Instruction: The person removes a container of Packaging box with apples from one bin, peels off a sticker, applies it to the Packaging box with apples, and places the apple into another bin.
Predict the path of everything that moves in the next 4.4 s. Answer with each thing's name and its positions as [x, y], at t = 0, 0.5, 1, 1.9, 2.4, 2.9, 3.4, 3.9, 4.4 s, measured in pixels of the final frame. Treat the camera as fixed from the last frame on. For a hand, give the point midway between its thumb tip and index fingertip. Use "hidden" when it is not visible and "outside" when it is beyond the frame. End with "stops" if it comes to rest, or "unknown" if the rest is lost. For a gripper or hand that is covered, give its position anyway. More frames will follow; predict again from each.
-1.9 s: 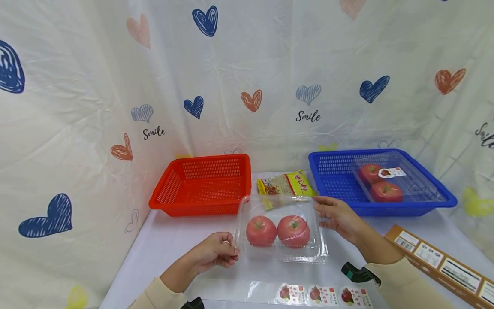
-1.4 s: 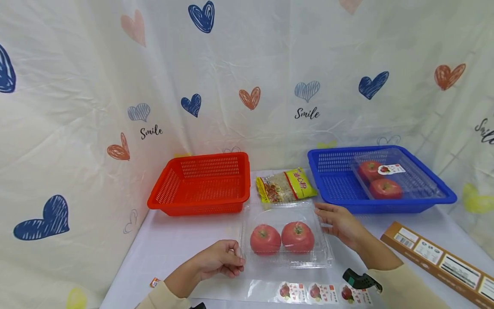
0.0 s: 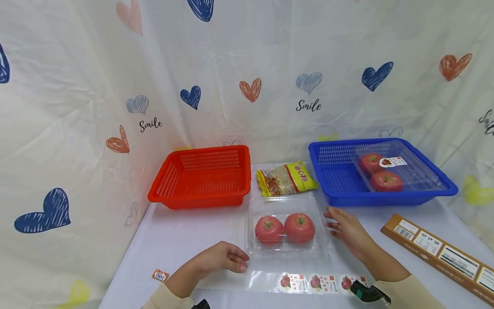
left hand: [253, 267] [264, 284] [280, 287] [282, 289] [288, 293] [291, 276] [290, 273] stops
right hand: [336, 209] [350, 251] [319, 288] [315, 293] [307, 290] [292, 292] stops

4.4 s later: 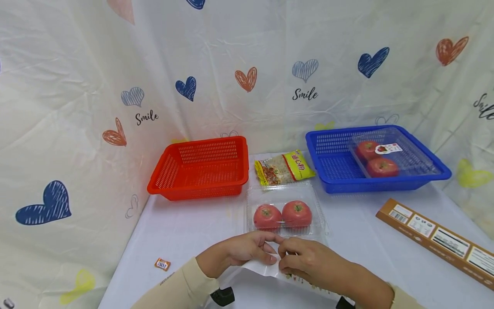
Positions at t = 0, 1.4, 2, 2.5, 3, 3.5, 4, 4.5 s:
apple label sticker: hidden [306, 252] [304, 234] [296, 219] [285, 209] stops
sticker backing strip: [276, 270] [285, 280] [287, 274] stops
left hand: [288, 256] [286, 276] [289, 266] [256, 256] [252, 221] stops
right hand: [288, 274] [316, 239] [314, 224] [301, 210] [289, 198] [285, 198] [284, 202] [285, 203]

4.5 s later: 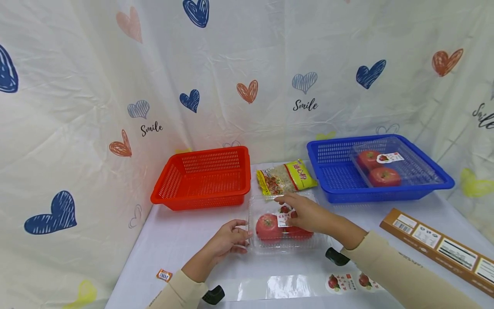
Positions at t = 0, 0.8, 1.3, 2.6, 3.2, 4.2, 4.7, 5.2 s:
right hand: [286, 212] [282, 211] [283, 206] [289, 218] [295, 216] [312, 206] [323, 213] [322, 224]

